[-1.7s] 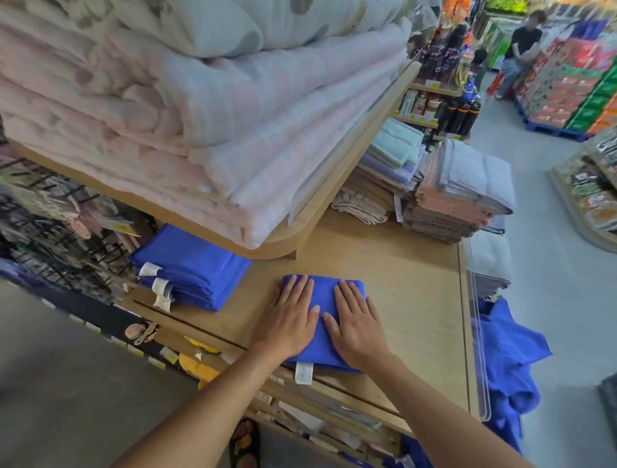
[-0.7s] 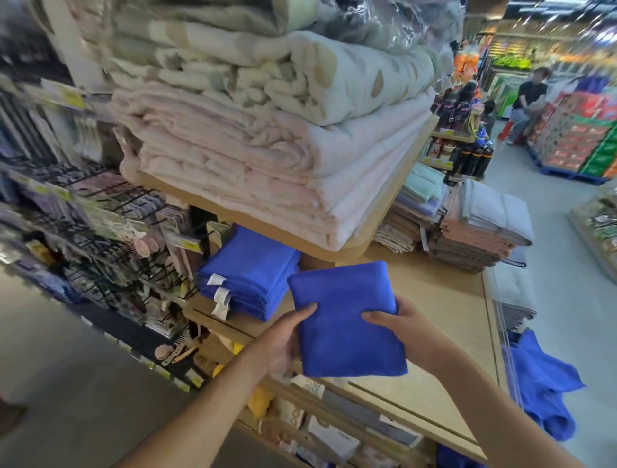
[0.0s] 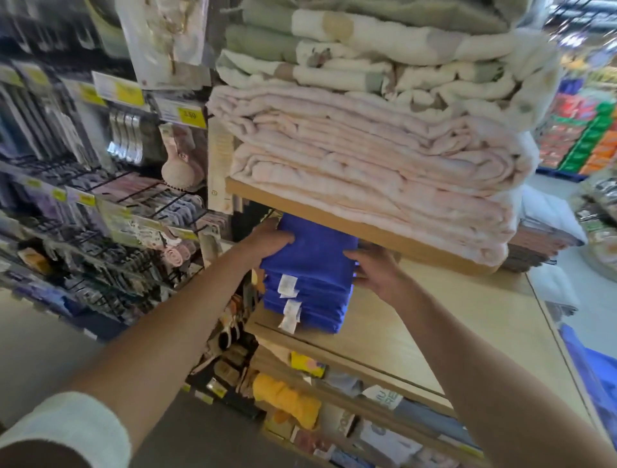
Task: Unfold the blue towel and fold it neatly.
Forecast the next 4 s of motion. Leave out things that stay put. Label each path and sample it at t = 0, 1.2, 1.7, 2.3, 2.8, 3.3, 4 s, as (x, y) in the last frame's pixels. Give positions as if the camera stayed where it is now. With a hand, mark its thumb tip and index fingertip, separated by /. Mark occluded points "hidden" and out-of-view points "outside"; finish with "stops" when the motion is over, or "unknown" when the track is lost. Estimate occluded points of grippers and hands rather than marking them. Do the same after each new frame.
blue towel: (310, 251) (317, 277) (317, 265) stops
blue towel: (590, 371) (590, 371) (590, 371) (590, 371) (592, 379) outside outside
left hand: (292, 238)/(295, 231) (317, 256)/(316, 238) (430, 317)/(440, 312) (547, 379)/(534, 356) (543, 382)/(533, 357) outside/(611, 353) (608, 273)/outside
right hand: (342, 256)/(343, 250) (325, 262)/(335, 257) (470, 284)/(454, 297) (611, 391)/(609, 371) (615, 365)/outside outside outside

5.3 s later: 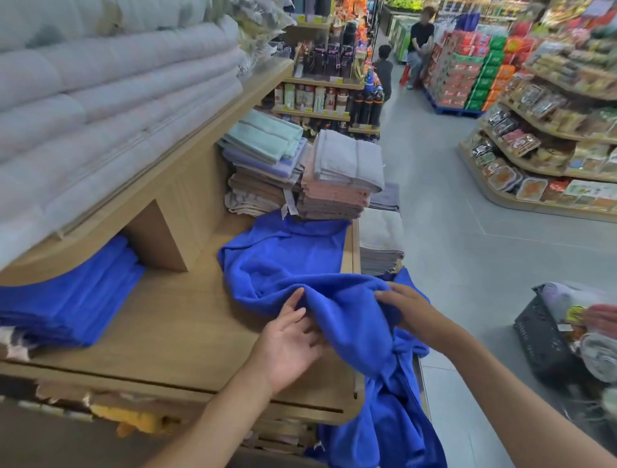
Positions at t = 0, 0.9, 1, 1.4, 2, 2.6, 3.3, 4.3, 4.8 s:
blue towel: (308, 275) (288, 270) (291, 272) (291, 270) (287, 275) (278, 286) (254, 294) (402, 193) (415, 214)
left hand: (314, 315)/(315, 295) (264, 318)/(280, 309) (259, 317)/(275, 319) (261, 245)/(267, 246) (278, 224)/(278, 226) (272, 273)/(278, 276) (269, 224)/(279, 226) outside (317, 16)/(331, 11)
right hand: (371, 296)/(364, 302) (302, 347)/(301, 324) (302, 324)/(300, 320) (271, 315)/(287, 299) (285, 306)/(285, 316) (279, 309)/(276, 316) (269, 241)/(284, 252) (547, 219)/(597, 238) outside

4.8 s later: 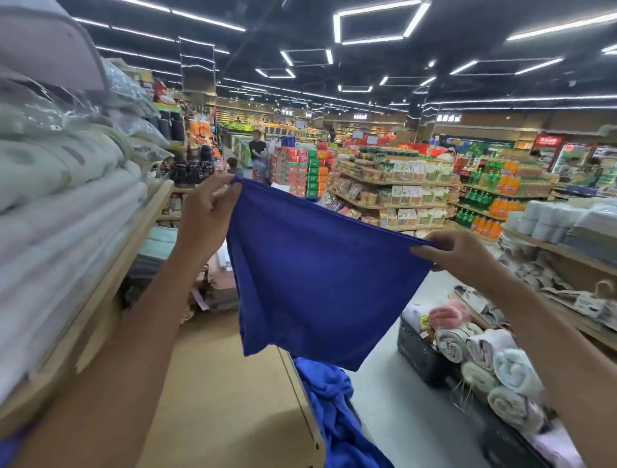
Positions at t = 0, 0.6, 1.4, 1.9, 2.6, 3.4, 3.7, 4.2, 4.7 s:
blue towel: (318, 275) outside (214, 415) (210, 406) (207, 408) (199, 412) (194, 415) (196, 420) (202, 441)
left hand: (235, 182)/(243, 180) (113, 372)/(122, 372) (121, 372)/(125, 348) outside/(150, 466) outside outside outside outside/(134, 459) (163, 447)/(147, 415)
right hand: (412, 247)/(411, 251) (326, 333)/(326, 336) (250, 348)/(259, 320) (193, 446)/(200, 415) (194, 447)/(199, 415) (194, 448)/(198, 414) (193, 448)/(198, 413) (201, 448)/(215, 404) (214, 429)/(227, 390)

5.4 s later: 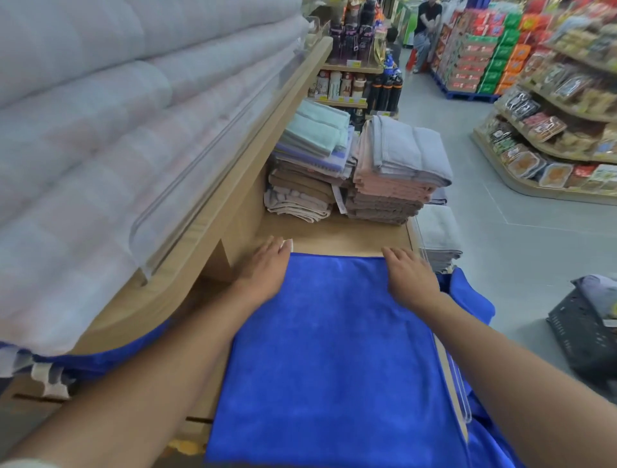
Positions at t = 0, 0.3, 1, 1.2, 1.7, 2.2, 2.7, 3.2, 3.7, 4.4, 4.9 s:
blue towel: (335, 357) (331, 344) (337, 315) (334, 346) (331, 345) (333, 352) (325, 335) (330, 335) (321, 323) (270, 338) (286, 335)
left hand: (270, 262)/(285, 235) (264, 249)/(269, 247) (255, 224)/(267, 222) (230, 303)/(240, 294) (292, 328)/(302, 316) (301, 343)/(292, 302) (300, 326)/(286, 289) (320, 343)/(306, 300) (320, 340)/(308, 301) (205, 319)/(211, 302) (268, 329)/(257, 294)
right hand: (401, 275)/(387, 249) (405, 258)/(392, 255) (444, 244)/(440, 239) (459, 323)/(459, 315) (353, 343)/(349, 318) (373, 351)/(398, 316) (363, 327)/(386, 295) (388, 330)/(407, 323) (340, 287)/(345, 273) (258, 304)/(259, 294) (296, 310)/(302, 285)

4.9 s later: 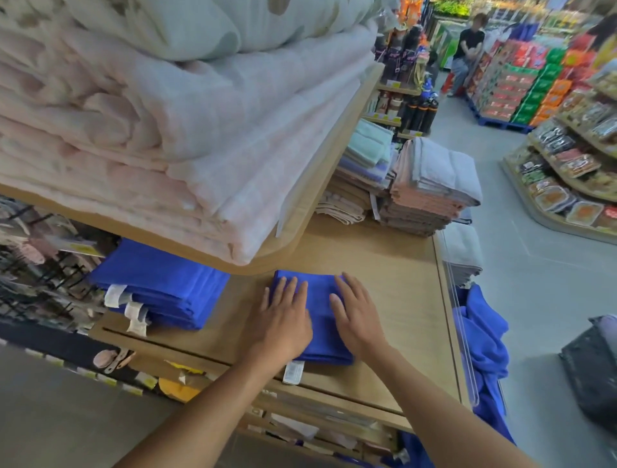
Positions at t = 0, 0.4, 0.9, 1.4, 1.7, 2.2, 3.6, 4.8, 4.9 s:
blue towel: (316, 318) (321, 291) (329, 240) (325, 231) stops
blue towel: (484, 338) (484, 338) (484, 338) (484, 338) (502, 320) (611, 304) (411, 314) (458, 283) (463, 283)
left hand: (307, 307)/(300, 277) (346, 292)/(334, 265) (349, 242)/(339, 223) (403, 308)/(411, 297) (408, 322)/(410, 307) (416, 322)/(414, 307) (337, 322)/(340, 324) (399, 208)/(411, 212) (405, 216)/(419, 218)
right hand: (333, 294)/(339, 274) (372, 303)/(384, 285) (371, 304)/(383, 286) (465, 272)/(455, 267) (473, 334)/(490, 341) (558, 281)/(551, 280) (354, 402)/(360, 396) (404, 341)/(409, 359) (403, 341)/(406, 358)

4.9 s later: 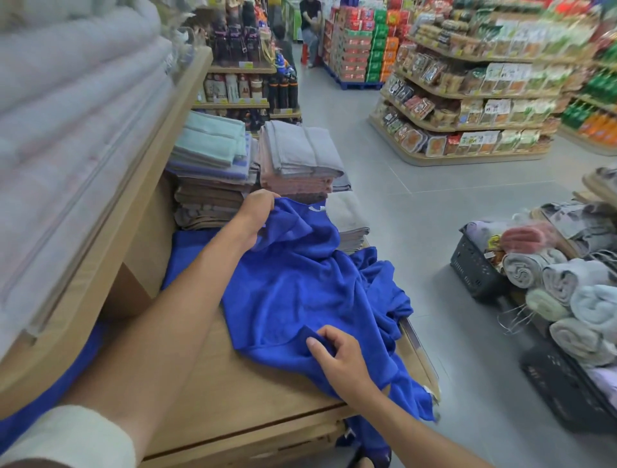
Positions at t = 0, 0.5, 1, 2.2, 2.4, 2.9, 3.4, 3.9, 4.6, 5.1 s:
blue towel: (307, 292) (293, 308) (267, 334) (536, 437) hidden hidden hidden (576, 139) (539, 180) (534, 192)
left hand: (274, 210)/(286, 209) (265, 222)/(269, 200) (273, 220)/(286, 192) (290, 204)/(311, 207) (311, 200)/(323, 195) (306, 75)/(318, 91) outside outside outside outside
right hand: (308, 339)/(315, 354) (307, 334)/(319, 353) (290, 276)/(284, 271) (311, 218)/(316, 218) (312, 203)/(324, 210) (331, 149)/(330, 161) (371, 146)/(396, 147) (426, 137)/(413, 138) (435, 132)/(458, 133) (451, 119)/(449, 121)

